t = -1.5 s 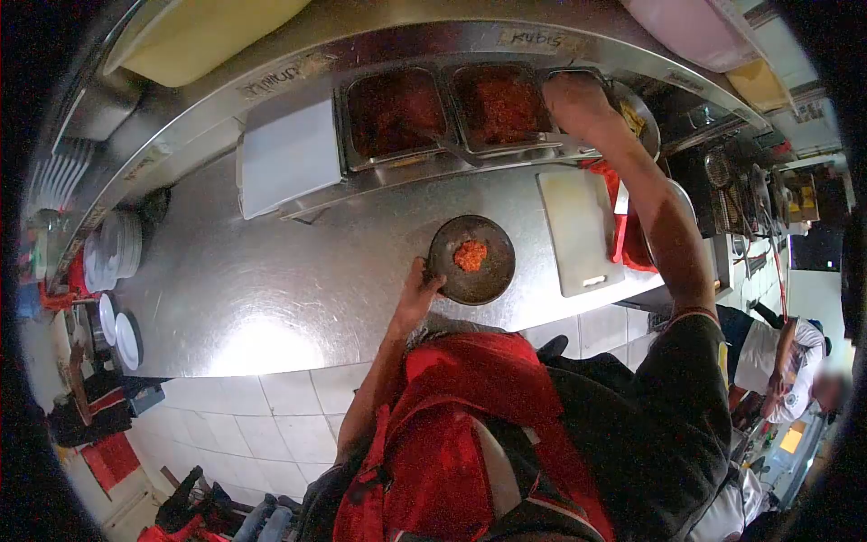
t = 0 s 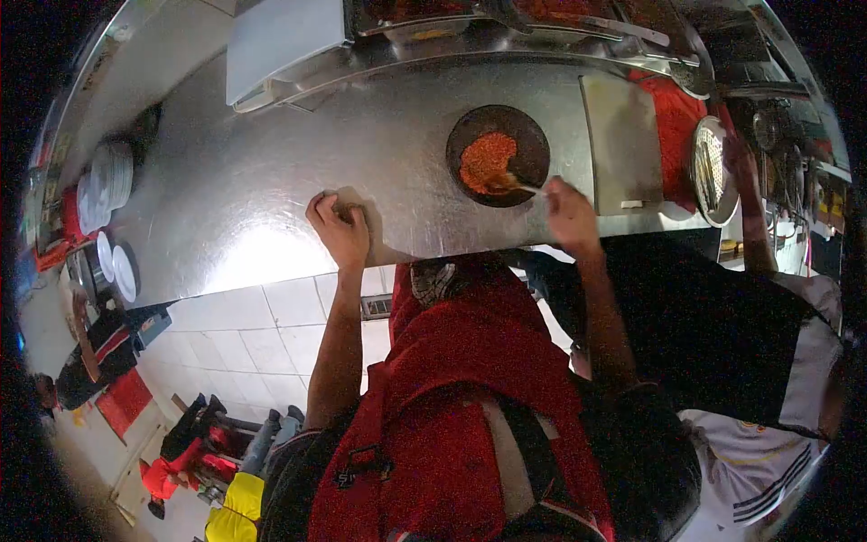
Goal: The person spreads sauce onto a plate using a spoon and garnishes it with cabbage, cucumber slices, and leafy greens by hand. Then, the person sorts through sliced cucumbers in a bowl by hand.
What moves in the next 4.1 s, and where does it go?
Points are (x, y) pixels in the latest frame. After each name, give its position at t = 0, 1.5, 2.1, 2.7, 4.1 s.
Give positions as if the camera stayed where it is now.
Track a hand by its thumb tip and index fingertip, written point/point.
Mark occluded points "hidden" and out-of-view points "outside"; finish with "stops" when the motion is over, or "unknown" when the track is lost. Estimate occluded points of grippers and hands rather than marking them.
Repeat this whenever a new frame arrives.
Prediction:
metal spoon: (515, 184) (523, 162) (522, 164) (502, 138) (515, 126)
right hand: (548, 191)/(547, 186) (554, 176)/(550, 164) (548, 172)/(547, 167) (521, 137)/(512, 134) (528, 127)/(523, 117)

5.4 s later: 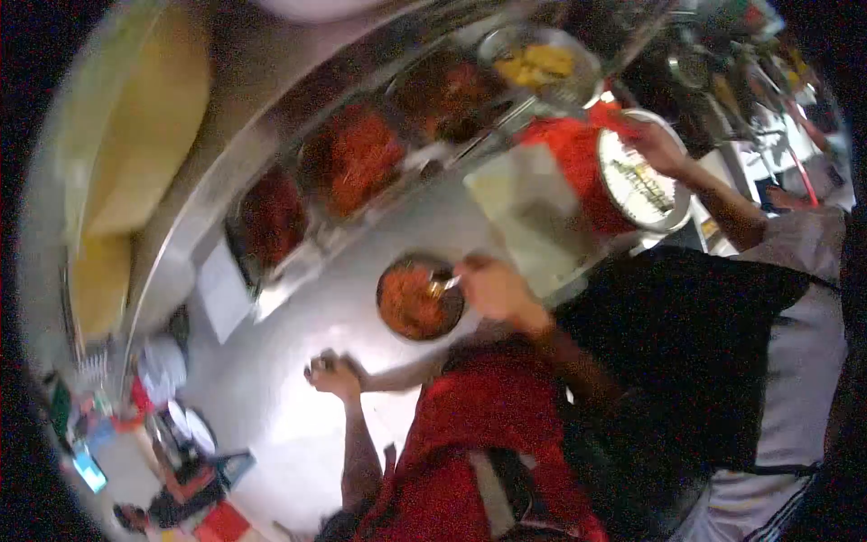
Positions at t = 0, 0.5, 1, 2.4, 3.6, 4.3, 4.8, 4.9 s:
metal spoon: (444, 285) (432, 291) (421, 288) (434, 331) (442, 289) (461, 301) (454, 287) (440, 296)
left hand: (336, 357)/(327, 356) (326, 362)/(311, 365) (327, 363)/(312, 364) (330, 364)/(314, 360) stops
right hand: (465, 283)/(461, 275) (451, 293)/(446, 285) (440, 291)/(438, 285) (439, 334)/(442, 329) (462, 299)/(463, 299) (472, 289)/(481, 286) (467, 285)/(472, 277) (454, 290)/(460, 283)

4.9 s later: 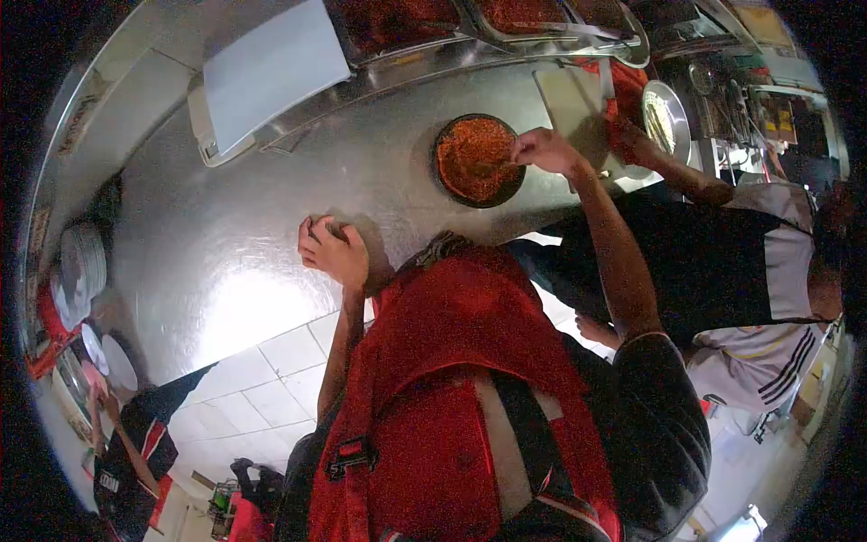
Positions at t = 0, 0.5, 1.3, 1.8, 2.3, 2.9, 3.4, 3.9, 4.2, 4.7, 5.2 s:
metal spoon: (501, 165) (525, 155) (538, 154) (544, 157) (546, 148) (543, 130) (550, 128) (494, 95) (515, 94) (505, 109) (488, 111)
left hand: (345, 227)/(329, 219) (351, 213)/(336, 202) (360, 202)/(338, 199) (358, 205)/(340, 198) (357, 206)/(339, 199) (356, 206)/(337, 200) stops
right hand: (522, 161)/(525, 158) (535, 158)/(534, 156) (552, 141)/(556, 137) (555, 144)/(560, 140) (558, 138)/(559, 132) (564, 122)/(564, 118) (574, 125)/(576, 124) (529, 86)/(519, 81) (542, 91)/(537, 86) (514, 107)/(513, 104) (492, 102)/(490, 100)

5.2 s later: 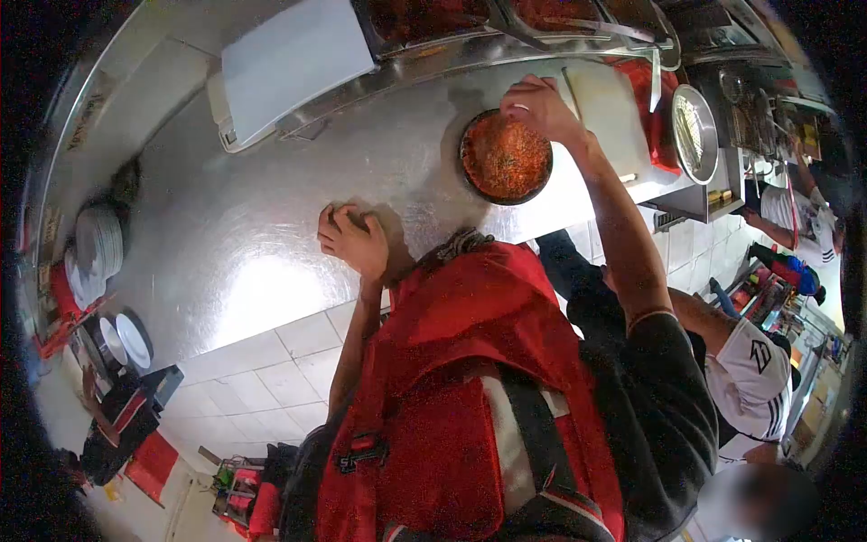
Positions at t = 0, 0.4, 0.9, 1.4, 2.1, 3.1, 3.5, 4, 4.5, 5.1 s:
metal spoon: (507, 119) (510, 111) (512, 120) (526, 129) (540, 194) (562, 166) (568, 148) (571, 150) (580, 138) outside
right hand: (511, 110)/(509, 108) (535, 103)/(534, 101) (512, 114)/(507, 108) (544, 124)/(544, 123) (560, 182)/(559, 182) (588, 159)/(589, 164) (595, 146)/(595, 147) (595, 150)/(597, 150) (617, 156)/(619, 155) (586, 6)/outside

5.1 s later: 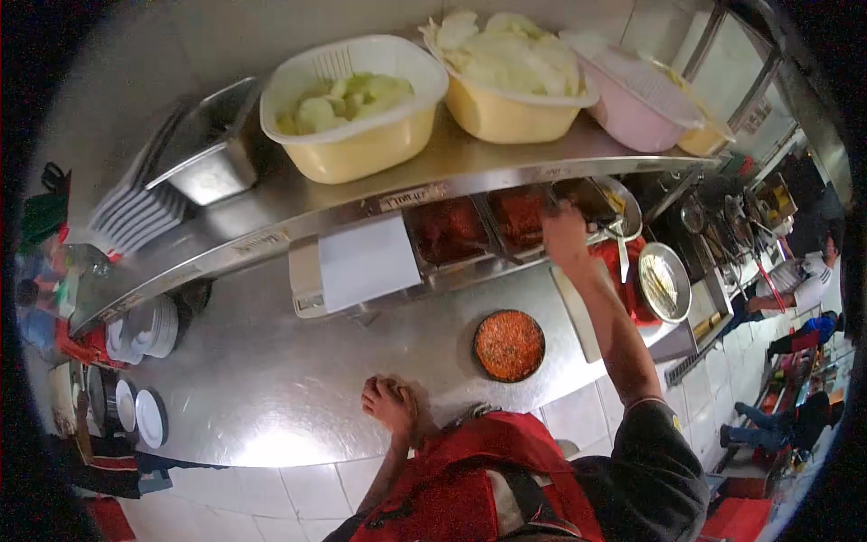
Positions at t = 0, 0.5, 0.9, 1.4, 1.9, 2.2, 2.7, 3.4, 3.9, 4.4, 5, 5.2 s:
ragged cabbage leaf: hidden hidden (470, 32) outside outside outside (481, 24) hidden hidden hidden hidden hidden
pale cabbage leaf piece: hidden hidden hidden hidden hidden hidden hidden (480, 37) outside (554, 50) (504, 331) (498, 324)
right hand: (549, 218)/(550, 211) (597, 200)/(595, 190) (473, 24)/(452, 15) outside outside outside (523, 8)/outside (488, 48)/(496, 37) outside (572, 13)/outside (503, 314)/(501, 311) (502, 313)/(499, 308)

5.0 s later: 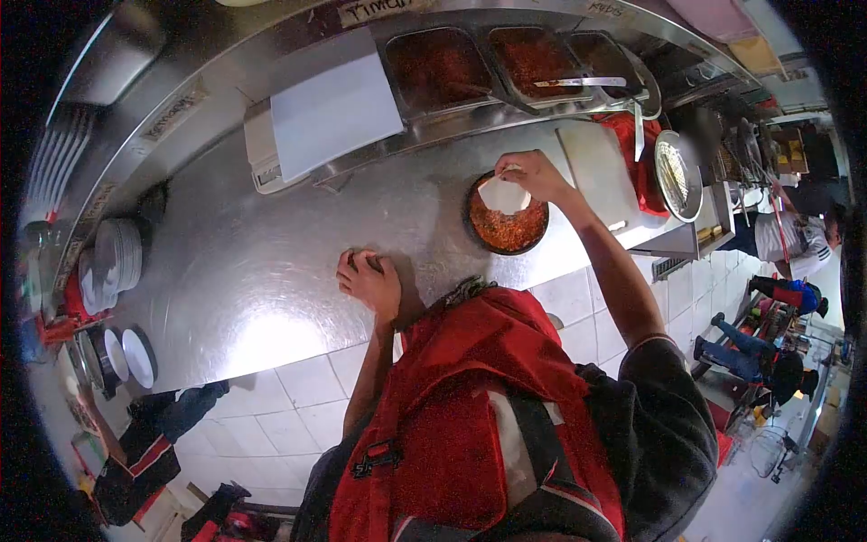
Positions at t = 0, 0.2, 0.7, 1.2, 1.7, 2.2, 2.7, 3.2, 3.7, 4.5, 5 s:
pale cabbage leaf piece: (504, 195) (497, 187) (496, 179) stops
cucumber slices: hidden hidden hidden hidden hidden outside hidden (521, 130) (501, 189) (503, 187) (475, 189)
right hand: (503, 175)/(501, 172) (501, 174)/(497, 167) (537, 95)/(514, 72) outside unknown

